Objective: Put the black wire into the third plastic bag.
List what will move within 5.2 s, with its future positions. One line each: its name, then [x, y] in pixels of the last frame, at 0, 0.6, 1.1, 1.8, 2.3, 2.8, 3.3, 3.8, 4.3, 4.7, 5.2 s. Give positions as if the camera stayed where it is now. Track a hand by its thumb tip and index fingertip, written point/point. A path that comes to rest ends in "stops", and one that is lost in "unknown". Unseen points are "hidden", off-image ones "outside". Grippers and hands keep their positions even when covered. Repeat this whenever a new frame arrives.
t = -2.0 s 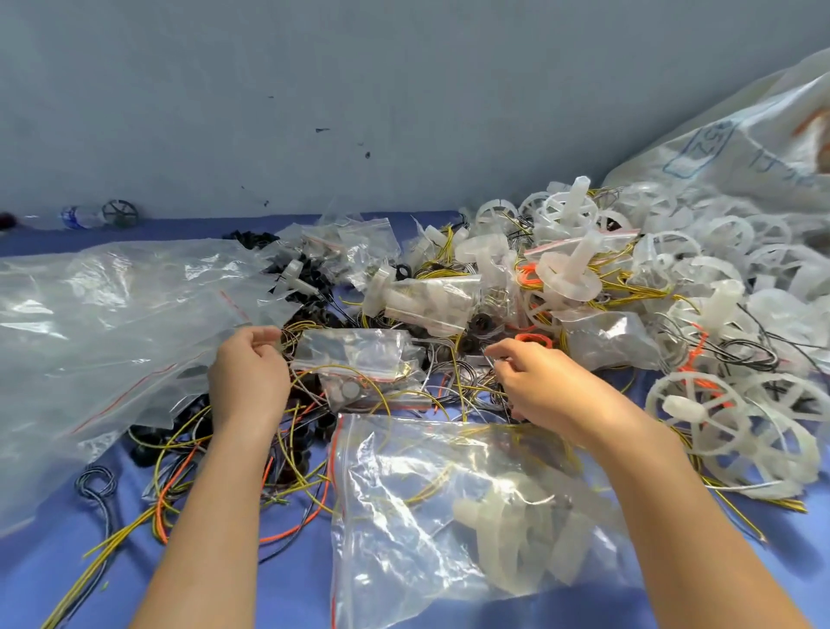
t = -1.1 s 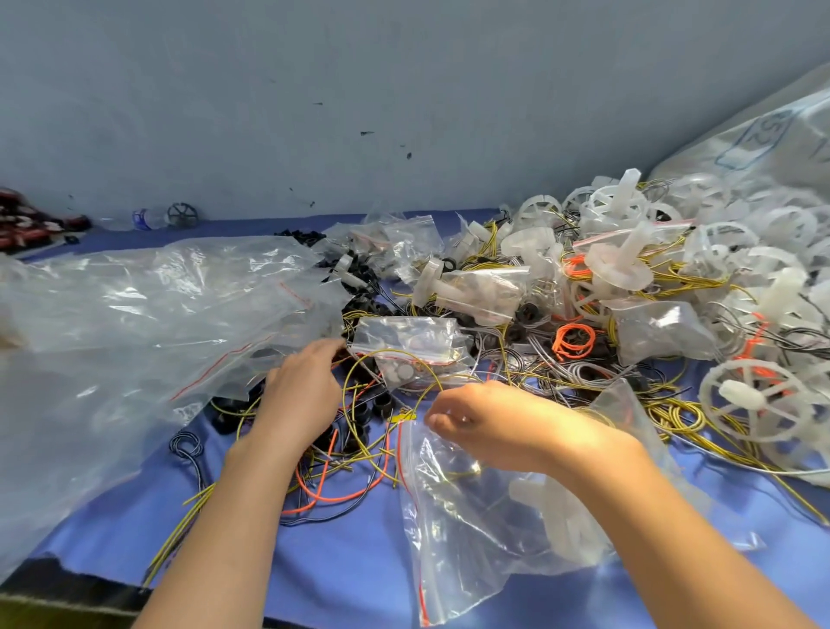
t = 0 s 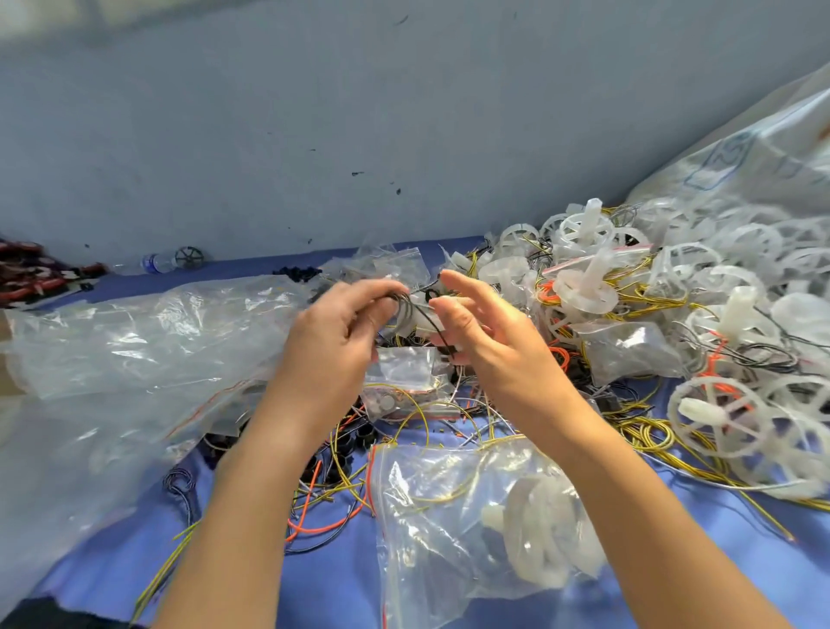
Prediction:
large clear zip bag with white wheels: [486, 525] [486, 525] [486, 525] [486, 525] [486, 525] [486, 525] [490, 522] [511, 528] [497, 504] [488, 488] [497, 496]
coiled black wire: [409, 318] [427, 347] [416, 353] [415, 307] [368, 386] [407, 482] [498, 471] hidden hidden hidden hidden
left hand: [389, 303]/[411, 289] [406, 329]/[417, 340] [373, 361]/[392, 328] [401, 318]/[428, 320] [339, 390]/[357, 391] [363, 491]/[372, 516] [456, 474]/[470, 496] [470, 500]/[470, 483] [482, 446]/[499, 428] [347, 440]/[374, 423] [473, 384]/[495, 384]
right hand: [440, 304]/[433, 271] [444, 346]/[425, 331] [451, 345]/[446, 342] [407, 335]/[401, 346] [437, 335]/[436, 341] [404, 389]/[395, 396] [392, 421]/[415, 437] [395, 419]/[402, 428] [535, 370]/[514, 371] [548, 374]/[531, 371] [552, 362]/[534, 360]

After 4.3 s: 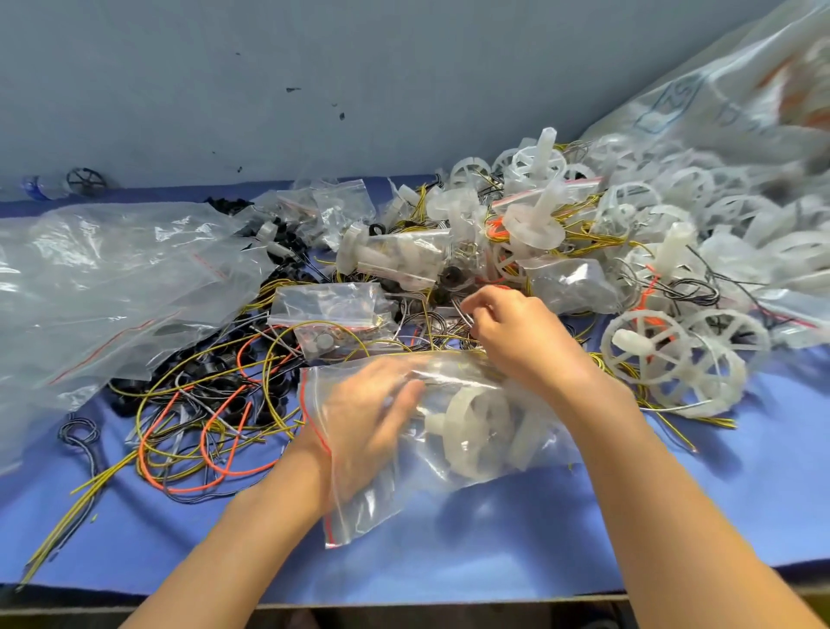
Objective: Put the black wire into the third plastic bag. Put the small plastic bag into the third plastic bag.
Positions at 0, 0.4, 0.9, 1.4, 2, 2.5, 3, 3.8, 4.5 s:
large clear zip bag with white wheels: [434, 434] [426, 421] [435, 427] [435, 427] [435, 427] [435, 427] [435, 427] [445, 452] [397, 461]
small black plastic ring: hidden hidden hidden hidden hidden hidden hidden [570, 297] [316, 302]
left hand: [421, 379]/[440, 362] [278, 379]/[307, 361] [414, 318]/[437, 319] [414, 328]/[425, 337] [394, 327]/[408, 331] [396, 328]/[411, 335] [396, 334]/[408, 339] [448, 377]/[471, 383] [297, 287]/[336, 285]
right hand: [479, 304]/[458, 306] [491, 308]/[475, 306] [496, 297]/[478, 295] [508, 293]/[490, 277] [520, 299]/[500, 292] [578, 325]/[544, 308] [587, 333]/[564, 319] [565, 300]/[553, 290] [315, 313]/[296, 266]

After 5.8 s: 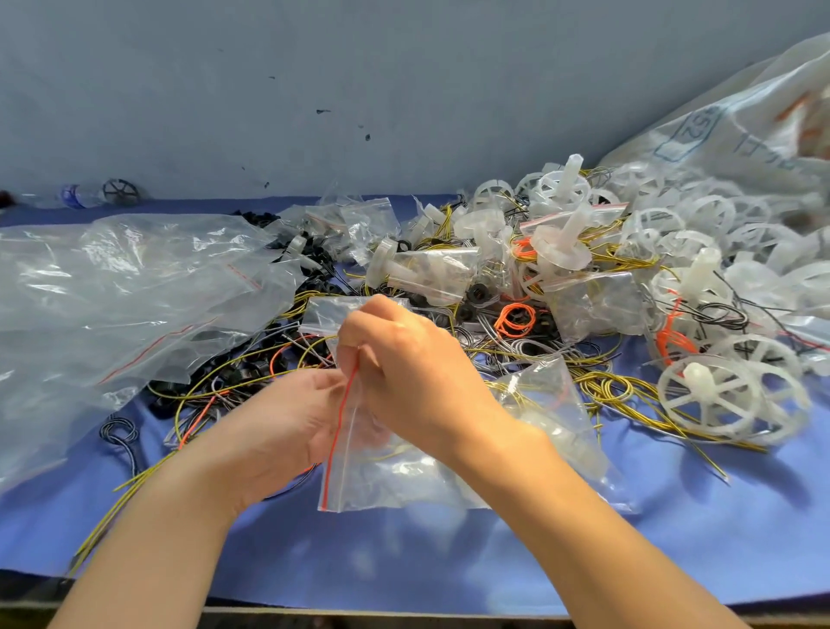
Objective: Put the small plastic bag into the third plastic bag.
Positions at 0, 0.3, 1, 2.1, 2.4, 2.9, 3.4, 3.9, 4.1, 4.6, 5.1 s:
large clear zip bag with white wheels: [454, 447] [481, 437] [473, 432] [470, 438] stops
small zip bag of metal parts: [331, 320] [331, 320] [331, 320] [399, 273] [454, 234] [469, 248] [444, 247] [438, 303] [451, 301] [431, 301] [429, 308]
right hand: [352, 363]/[339, 365] [354, 373]/[333, 377] [411, 345]/[390, 325] [415, 303]/[466, 233] [454, 257]/[439, 264] [467, 271]/[449, 274] [458, 297]/[444, 294] [441, 323]/[429, 292] [448, 321]/[434, 298] [448, 300]/[439, 290] [437, 306]/[433, 296]

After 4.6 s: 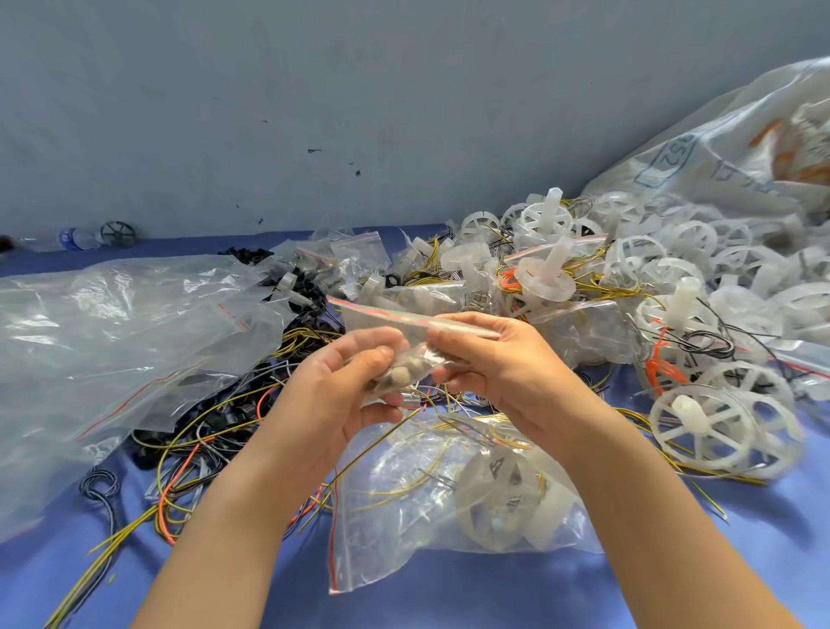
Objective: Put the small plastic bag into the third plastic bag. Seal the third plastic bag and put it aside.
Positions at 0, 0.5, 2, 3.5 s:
small zip bag of metal parts: [412, 344] [410, 351] [394, 356] [271, 470]
left hand: [392, 352]/[405, 342] [402, 355]/[421, 346] [377, 370]/[384, 352] [259, 469]/[278, 461]
right hand: [429, 342]/[420, 331] [418, 349]/[414, 338] [409, 337]/[409, 336] [411, 348]/[386, 311]

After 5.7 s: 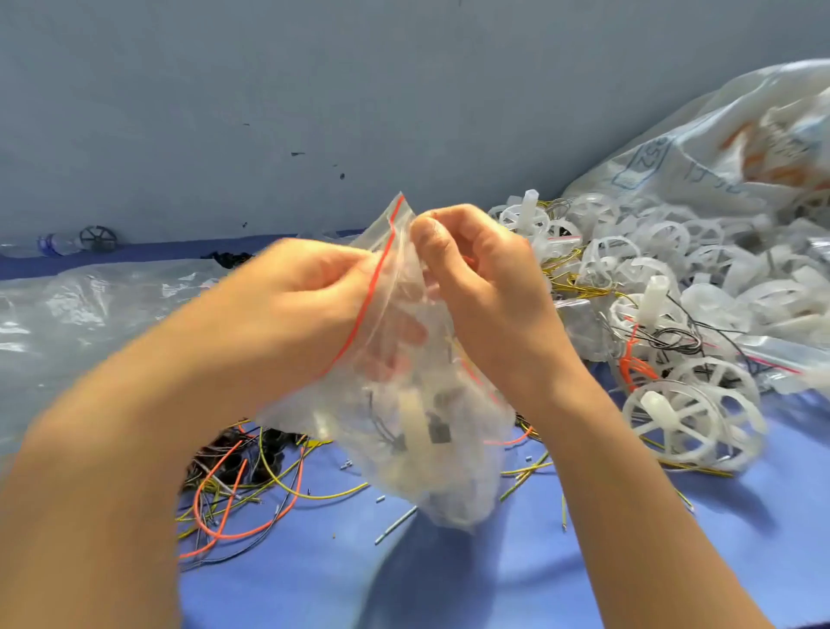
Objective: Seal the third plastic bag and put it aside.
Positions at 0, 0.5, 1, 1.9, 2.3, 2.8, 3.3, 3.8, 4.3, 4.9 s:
large clear zip bag with white wheels: [409, 383] [448, 325] [439, 388] [435, 310] [439, 403] [428, 410] [417, 411] [418, 413] [408, 417] [406, 419]
small zip bag of metal parts: [464, 386] [492, 399] [489, 437] [490, 385] [492, 451] [477, 446] [469, 441] [465, 446] [459, 446] [452, 448]
left hand: [414, 277]/[398, 324] [367, 183]/[381, 177] [311, 227]/[322, 216] [301, 221]/[326, 218] [328, 306]/[337, 305] [335, 304]/[341, 294] [326, 294]/[341, 296] [346, 303]/[360, 299] [354, 301]/[353, 296] [365, 295]/[363, 292]
right hand: [419, 222]/[406, 242] [551, 187]/[530, 199] [475, 257]/[464, 268] [568, 175]/[537, 185] [511, 235]/[502, 221] [364, 284]/[360, 282] [373, 294]/[370, 284] [385, 290]/[390, 291] [393, 298]/[396, 296] [419, 282]/[415, 280]

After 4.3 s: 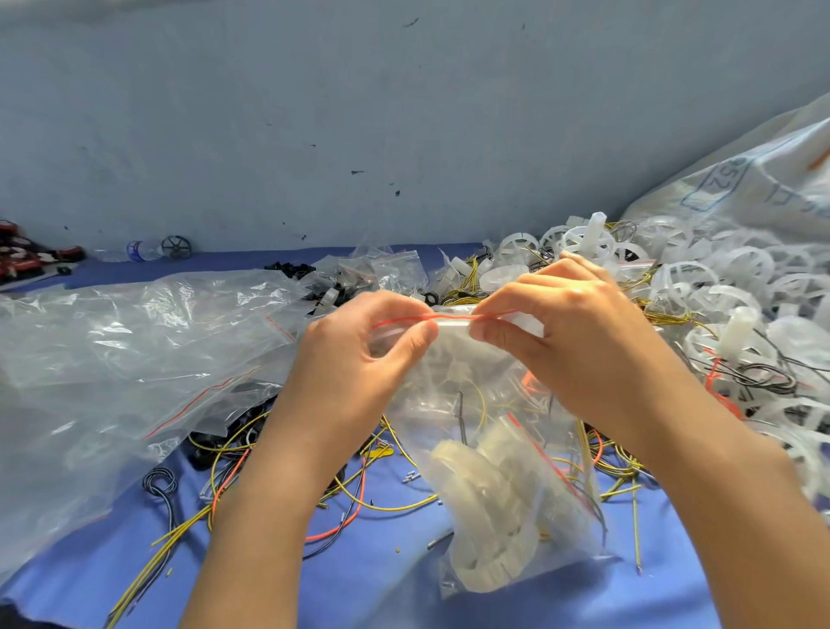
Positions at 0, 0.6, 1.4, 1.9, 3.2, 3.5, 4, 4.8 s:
large clear zip bag with white wheels: [493, 441] [490, 442] [500, 445] [504, 450] [502, 451] [517, 454] [520, 451] [478, 426]
small zip bag of metal parts: [538, 473] [532, 475] [534, 471] [538, 480] [542, 490] [551, 487] [558, 490] [520, 473]
left hand: [437, 323]/[435, 318] [447, 317]/[443, 314] [470, 296]/[467, 311] [495, 294]/[487, 308] [436, 318]/[453, 311] [437, 322]/[461, 311] [447, 312]/[471, 319] [388, 297]/[406, 307]
right hand: [474, 322]/[474, 320] [502, 308]/[497, 306] [507, 303]/[498, 294] [510, 282]/[500, 301] [423, 342]/[431, 305] [442, 324]/[451, 328] [460, 323]/[469, 334] [501, 325]/[495, 322]

